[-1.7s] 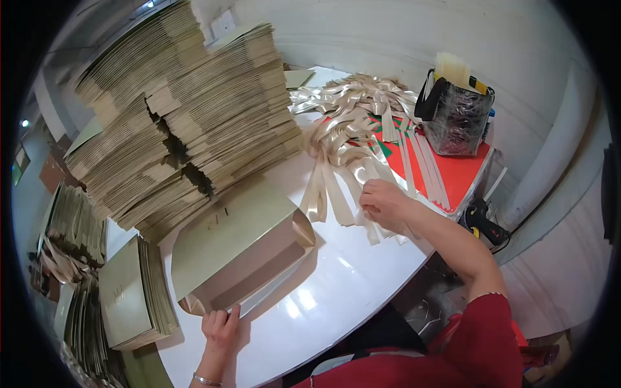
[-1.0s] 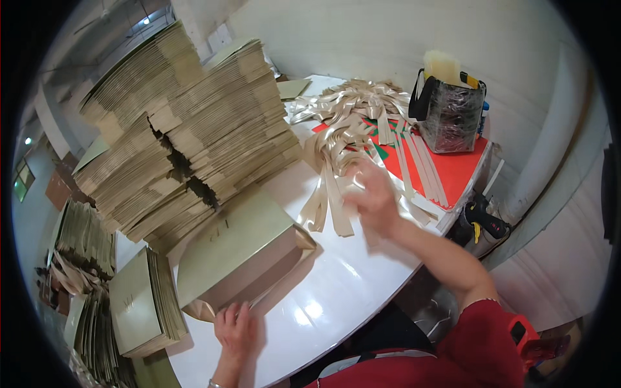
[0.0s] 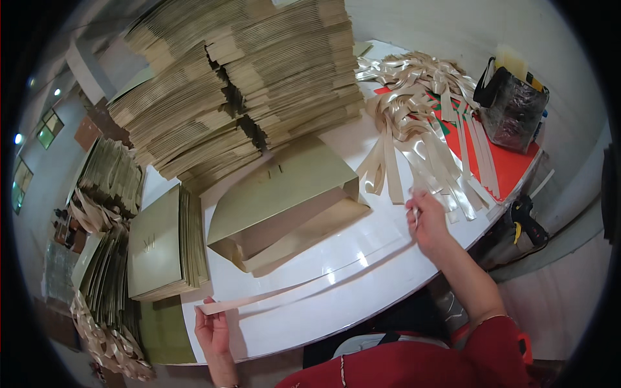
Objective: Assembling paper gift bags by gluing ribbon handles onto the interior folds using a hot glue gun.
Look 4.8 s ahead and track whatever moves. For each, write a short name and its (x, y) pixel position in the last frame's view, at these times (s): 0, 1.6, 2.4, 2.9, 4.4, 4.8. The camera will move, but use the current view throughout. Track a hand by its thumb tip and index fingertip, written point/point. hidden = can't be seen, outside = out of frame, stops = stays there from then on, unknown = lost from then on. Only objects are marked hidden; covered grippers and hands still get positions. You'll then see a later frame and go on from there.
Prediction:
gold paper gift bag: (283, 202) (307, 199) (279, 208) (282, 197) (288, 205) (308, 206)
champagne satin ribbon: (315, 280) (344, 295) (345, 279) (321, 325) (338, 342) (338, 342)
left hand: (197, 305)/(201, 303) (345, 224)/(338, 234) (323, 295)/(328, 276) (256, 256)/(259, 255) (265, 267)/(260, 260) (268, 287)/(272, 278)
right hand: (412, 194)/(409, 196) (349, 228)/(348, 245) (338, 283)/(338, 285) (278, 243)/(281, 237) (275, 257)/(274, 246) (385, 236)/(381, 230)

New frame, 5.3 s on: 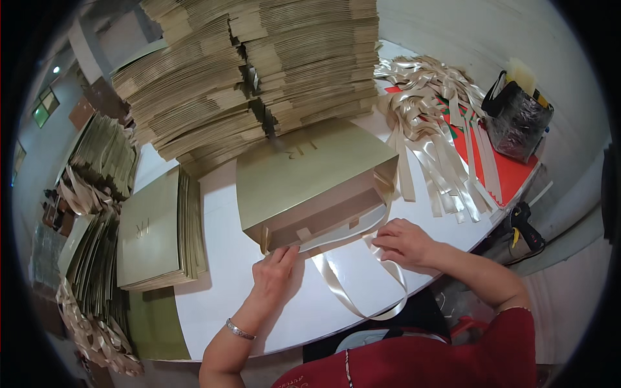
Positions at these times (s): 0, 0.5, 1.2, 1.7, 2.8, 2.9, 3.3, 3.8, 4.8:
champagne satin ribbon: (381, 317) (376, 325) (365, 329) (374, 328) stops
black and yellow hot glue gun: (523, 228) (523, 228) (523, 228) (520, 234) (420, 236) (417, 237) (409, 246) (384, 244) (413, 222)
left hand: (293, 257)/(297, 248) (290, 251)/(296, 242) (295, 257)/(299, 250) (329, 263)/(341, 242) (367, 264)/(359, 241) (364, 263)/(357, 243) (305, 268)/(308, 264) (308, 275)/(309, 270) (313, 278)/(312, 279)
right hand: (383, 255)/(379, 245) (347, 274)/(337, 268) (335, 293)/(322, 290) (517, 243)/(515, 244) (413, 270)/(410, 261) (410, 270)/(407, 263) (410, 283)/(397, 265) (385, 283)/(377, 272) (405, 256)/(408, 251)

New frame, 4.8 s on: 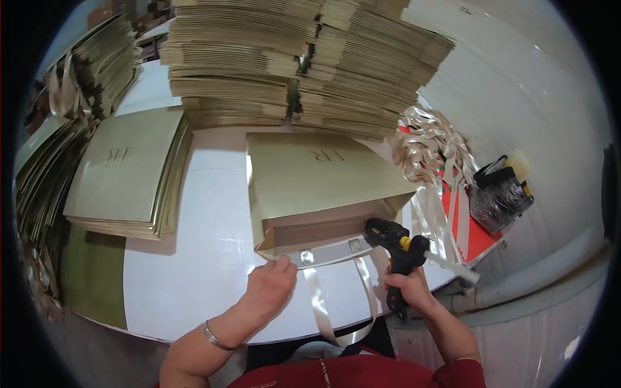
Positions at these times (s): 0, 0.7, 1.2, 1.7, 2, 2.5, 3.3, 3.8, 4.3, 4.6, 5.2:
gold paper gift bag: (328, 189) (317, 193) (308, 176) (305, 186) (311, 187) (311, 180) (286, 240) (293, 204) (301, 199) (304, 183) (300, 191)
champagne satin ribbon: (347, 340) (347, 340) (347, 340) (347, 340) (347, 340) (347, 340) (261, 363) (294, 297) (353, 282) (354, 149) (354, 149)
black and yellow hot glue gun: (400, 250) (476, 292) (476, 284) stops
left hand: (288, 276)/(288, 276) (288, 265)/(288, 268) (279, 222)/(279, 220) (311, 257)/(301, 239) (306, 261)/(295, 225) (294, 244)/(276, 218) (218, 308)/(224, 285) (210, 295)/(217, 295) (280, 251)/(303, 234) (278, 212)/(286, 195) (336, 280)/(348, 262)
right hand: (382, 279)/(383, 275) (463, 293)/(463, 291) (392, 254)/(392, 250) (330, 256)/(331, 245) (327, 256)/(331, 239) (316, 216)/(313, 216) (358, 275)/(351, 262) (376, 272)/(383, 274) (391, 214)/(372, 189) (396, 141)/(387, 145) (402, 222)/(407, 219)

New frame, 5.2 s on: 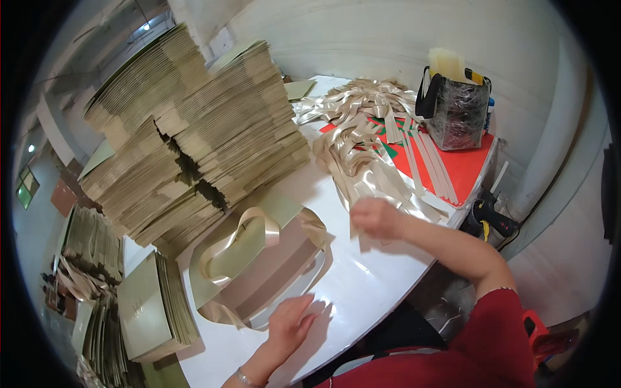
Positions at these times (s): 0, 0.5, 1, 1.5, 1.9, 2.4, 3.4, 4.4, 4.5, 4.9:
gold paper gift bag: (257, 257) (257, 257) (257, 257) (258, 257) (257, 246) (260, 251) (248, 276) (247, 264) (246, 266) (247, 273)
champagne satin ribbon: (251, 212) (251, 212) (251, 212) (251, 212) (245, 199) (253, 206) (247, 236) (261, 227) (261, 229) (277, 233)
champagne satin ribbon: (353, 215) (322, 295) (283, 353) (318, 370) (309, 349) (306, 360) hidden outside outside outside
left hand: (317, 315)/(312, 297) (292, 344)/(297, 344) (197, 358)/(206, 363) (302, 287)/(299, 277) (281, 263)/(282, 264) (286, 267)/(287, 273) (328, 329)/(302, 289) (244, 311)/(256, 314) (245, 310)/(257, 315) (253, 315)/(266, 318)
right hand: (357, 224)/(357, 219) (378, 180)/(378, 183) (360, 252)/(359, 255) (327, 280)/(327, 285) (307, 267)/(312, 269) (301, 267)/(304, 278) (303, 316)/(297, 315) (242, 293)/(249, 283) (240, 295)/(248, 286) (253, 308)/(249, 308)

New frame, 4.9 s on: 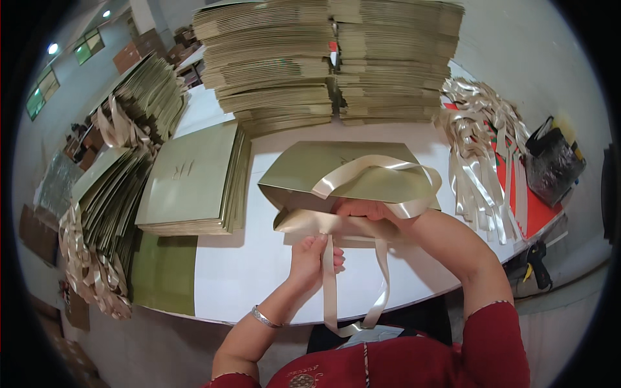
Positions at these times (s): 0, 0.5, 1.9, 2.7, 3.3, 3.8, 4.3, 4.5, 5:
gold paper gift bag: (344, 186) (359, 187) (364, 177) (377, 177) (377, 176) (372, 182) (374, 184) (367, 184) (372, 179)
champagne satin ribbon: (398, 164) (416, 179) (383, 128) (388, 133) stops
champagne satin ribbon: (351, 330) (385, 301) (385, 301) (369, 327) (370, 326) (380, 322) stops
black and yellow hot glue gun: (538, 262) (538, 262) (538, 262) (538, 262) (538, 262) (538, 262) (538, 262) (533, 259) (525, 271)
left hand: (322, 232)/(332, 241) (316, 247)/(313, 238) (336, 248)/(339, 241) (335, 234)/(337, 229) (336, 236)/(338, 232) (335, 260)/(347, 248) (371, 251)/(380, 238) (371, 238)/(367, 226) (390, 226)/(393, 219)
right hand: (329, 224)/(319, 223) (339, 248)/(326, 224) (390, 128)/(392, 131) (389, 271)/(389, 268) (356, 273)/(353, 271) (408, 241)/(408, 234) (454, 258)/(454, 243) (527, 269)/(536, 268) (497, 294)/(504, 269)

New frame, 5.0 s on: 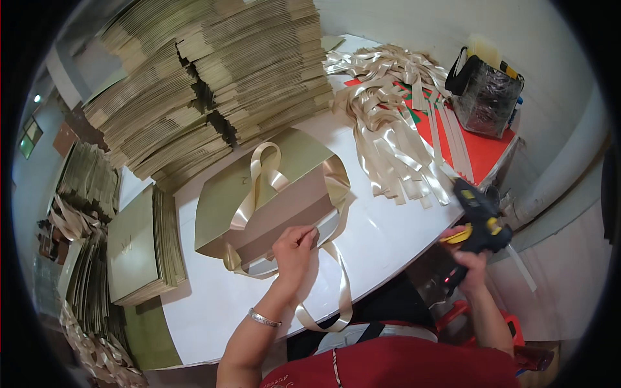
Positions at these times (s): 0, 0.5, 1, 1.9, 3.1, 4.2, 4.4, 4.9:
champagne satin ribbon: (266, 146) (266, 146) (266, 146) (266, 146) (266, 146) (266, 146) (309, 168) (338, 300)
black and yellow hot glue gun: (480, 226) (368, 254) (368, 254) (309, 271) (434, 211) (494, 209) stops
left hand: (310, 232)/(310, 225) (308, 231)/(303, 221) (262, 283)/(265, 274) (274, 284)/(274, 282) (273, 283)/(271, 282) (266, 247)/(249, 230) (277, 248)/(273, 249) (274, 259)/(267, 259)
right hand: (458, 259)/(458, 229) (365, 287)/(361, 275) (374, 290)/(368, 274) (340, 302)/(328, 287) (436, 246)/(429, 221) (311, 220)/(320, 199) (283, 245)/(286, 230) (321, 231)/(324, 220)

